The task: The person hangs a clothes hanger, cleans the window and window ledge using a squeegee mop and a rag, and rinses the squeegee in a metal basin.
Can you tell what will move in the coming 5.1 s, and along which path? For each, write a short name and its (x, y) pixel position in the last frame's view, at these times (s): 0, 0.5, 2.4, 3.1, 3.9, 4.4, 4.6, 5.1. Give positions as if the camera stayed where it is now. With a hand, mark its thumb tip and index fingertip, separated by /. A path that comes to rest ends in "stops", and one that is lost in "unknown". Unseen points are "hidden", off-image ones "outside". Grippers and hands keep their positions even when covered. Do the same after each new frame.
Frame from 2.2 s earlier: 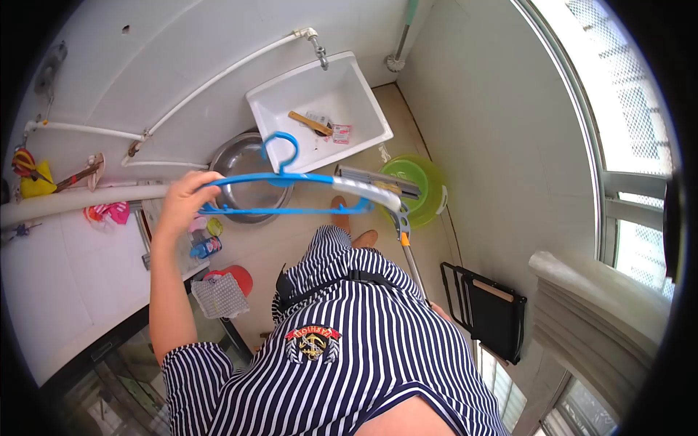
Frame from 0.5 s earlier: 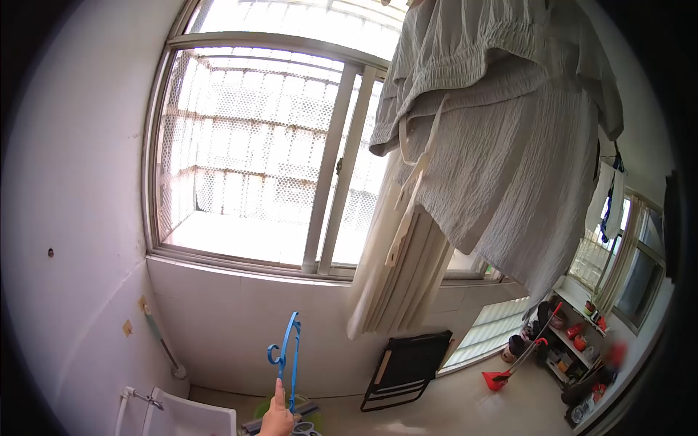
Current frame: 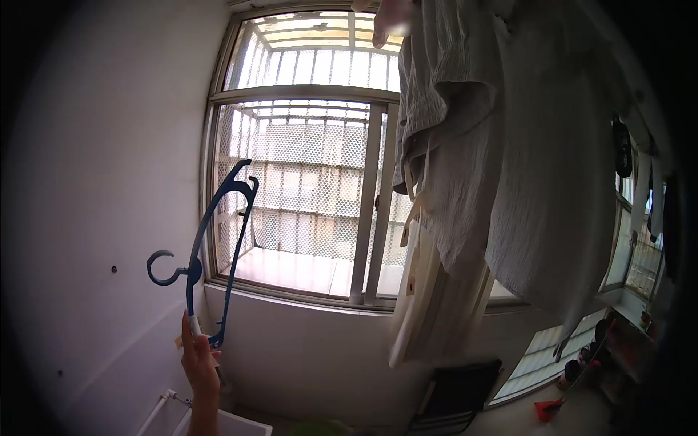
gray and orange sponge squeegee mop: hidden outside hidden outside outside (334, 406) (335, 361) (330, 309)

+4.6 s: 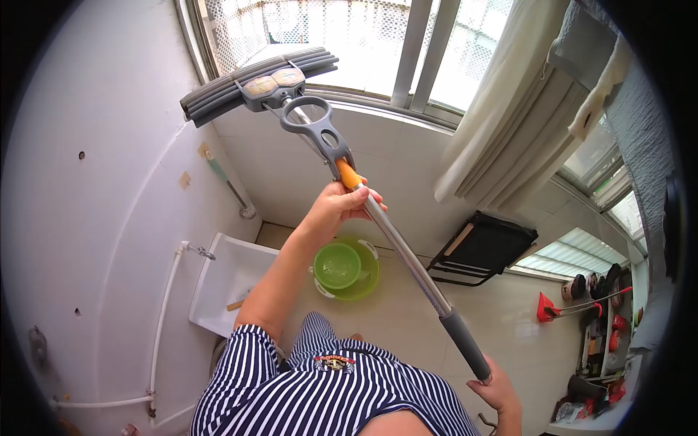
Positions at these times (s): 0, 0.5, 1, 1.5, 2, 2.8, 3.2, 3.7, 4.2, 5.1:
gray and orange sponge squeegee mop: (371, 205) (371, 116) (355, 69) (341, 55) (355, 81) (327, 48) (271, 14) (231, 16) (265, 26) (448, 99)
left hand: (365, 186)/(369, 185) (359, 89)/(364, 92) (358, 60)/(362, 64) (345, 44)/(350, 47) (352, 65)/(365, 75) (333, 41)/(338, 43) (303, 20)/(304, 22) (266, 23)/(272, 22) (275, 31)/(288, 31) (399, 69)/(420, 82)
right hand: (467, 385)/(481, 357) (471, 306)/(492, 270) (400, 142)/(393, 89) (334, 72)/(327, 40) (533, 261)/(505, 145) (382, 75)/(337, 26) outside unknown

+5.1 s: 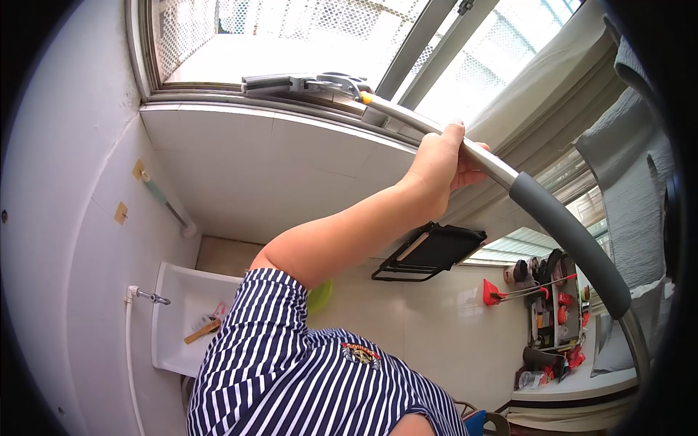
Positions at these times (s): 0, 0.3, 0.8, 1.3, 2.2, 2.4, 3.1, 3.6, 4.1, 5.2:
gray and orange sponge squeegee mop: (513, 182) (463, 113) outside outside (249, 49) (217, 43) (196, 146) (224, 93) (200, 112) (263, 74)
left hand: (452, 120)/(469, 139) (412, 73)/(428, 85) (507, 75)/(506, 77) (356, 5)/outside (342, 56)/(337, 50) (304, 52)/(303, 51) (122, 180)/(200, 122) (194, 104)/(242, 80) (190, 121)/(199, 95) (238, 77)/(256, 60)

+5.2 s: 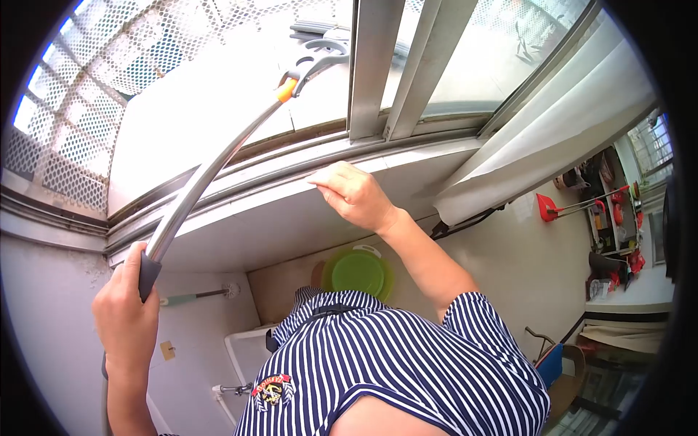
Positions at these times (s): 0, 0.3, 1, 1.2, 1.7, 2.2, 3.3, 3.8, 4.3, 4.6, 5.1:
gray and orange sponge squeegee mop: (164, 238) (213, 169) (264, 95) (307, 83) (325, 53) (305, 34) (448, 42) (430, 39) (337, 16) (299, 20) (220, 65)
left hand: (144, 282)/(137, 238) (188, 200)/(197, 161) (242, 108)/(260, 78) (293, 93)/(310, 70) (304, 66)/(318, 52) (294, 44)/(280, 47) (463, 38)/(462, 41) (452, 40)/(444, 35) (376, 15)/(374, 11) (308, 20)/(312, 9) (194, 89)/(208, 69)
right hand: (326, 190)/(316, 181) (306, 179)/(297, 171) (300, 173)/(294, 152) (302, 172)/(296, 151) (311, 165)/(306, 148) (306, 164)/(298, 147) (315, 174)/(322, 167) (304, 161)/(302, 143) (306, 162)/(299, 145) (308, 162)/(299, 150) (307, 165)/(300, 153)

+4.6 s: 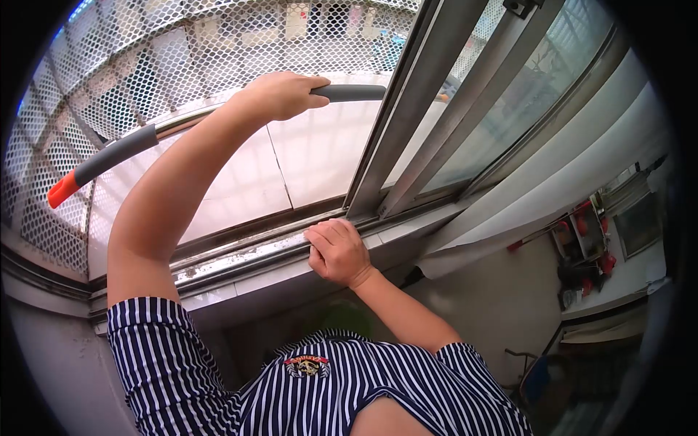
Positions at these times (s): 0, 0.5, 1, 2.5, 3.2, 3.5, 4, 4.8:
gray and orange sponge squeegee mop: (311, 95) (240, 146) (325, 129) (293, 192) (149, 148) (300, 113) (224, 166) (183, 133)
left hand: (323, 99)/(323, 82) (215, 172)/(223, 146) (303, 140)/(309, 135) (453, 131)/(451, 131) (355, 111)/(382, 107) (261, 126)/(306, 100) (159, 205)/(209, 147) (82, 188)/(129, 128)
right hand: (317, 245)/(310, 234) (316, 247)/(309, 236) (314, 247)/(311, 231) (317, 248)/(322, 239) (318, 246)/(313, 236) (321, 247)/(313, 239) (319, 164)/(335, 115) (301, 112)/(304, 113)

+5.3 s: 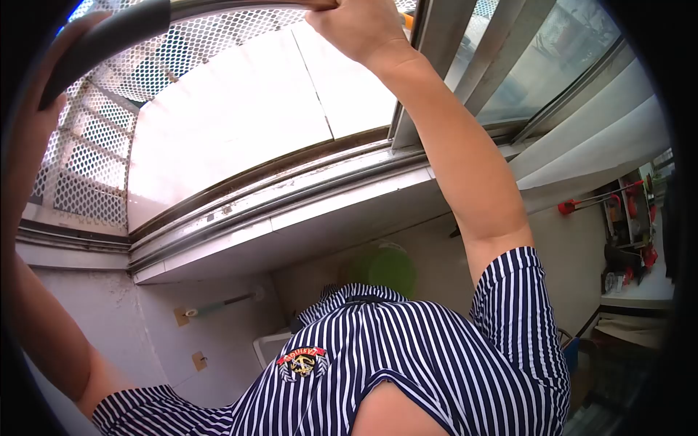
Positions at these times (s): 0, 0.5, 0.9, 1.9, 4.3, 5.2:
gray and orange sponge squeegee mop: (153, 16) (156, 16) outside (96, 188) (119, 331) (312, 417)
right hand: (317, 4)/(323, 6) (328, 2)/outside (300, 0)/outside (111, 214)/(123, 173) (317, 276)/(300, 259) (399, 389)/(382, 355)

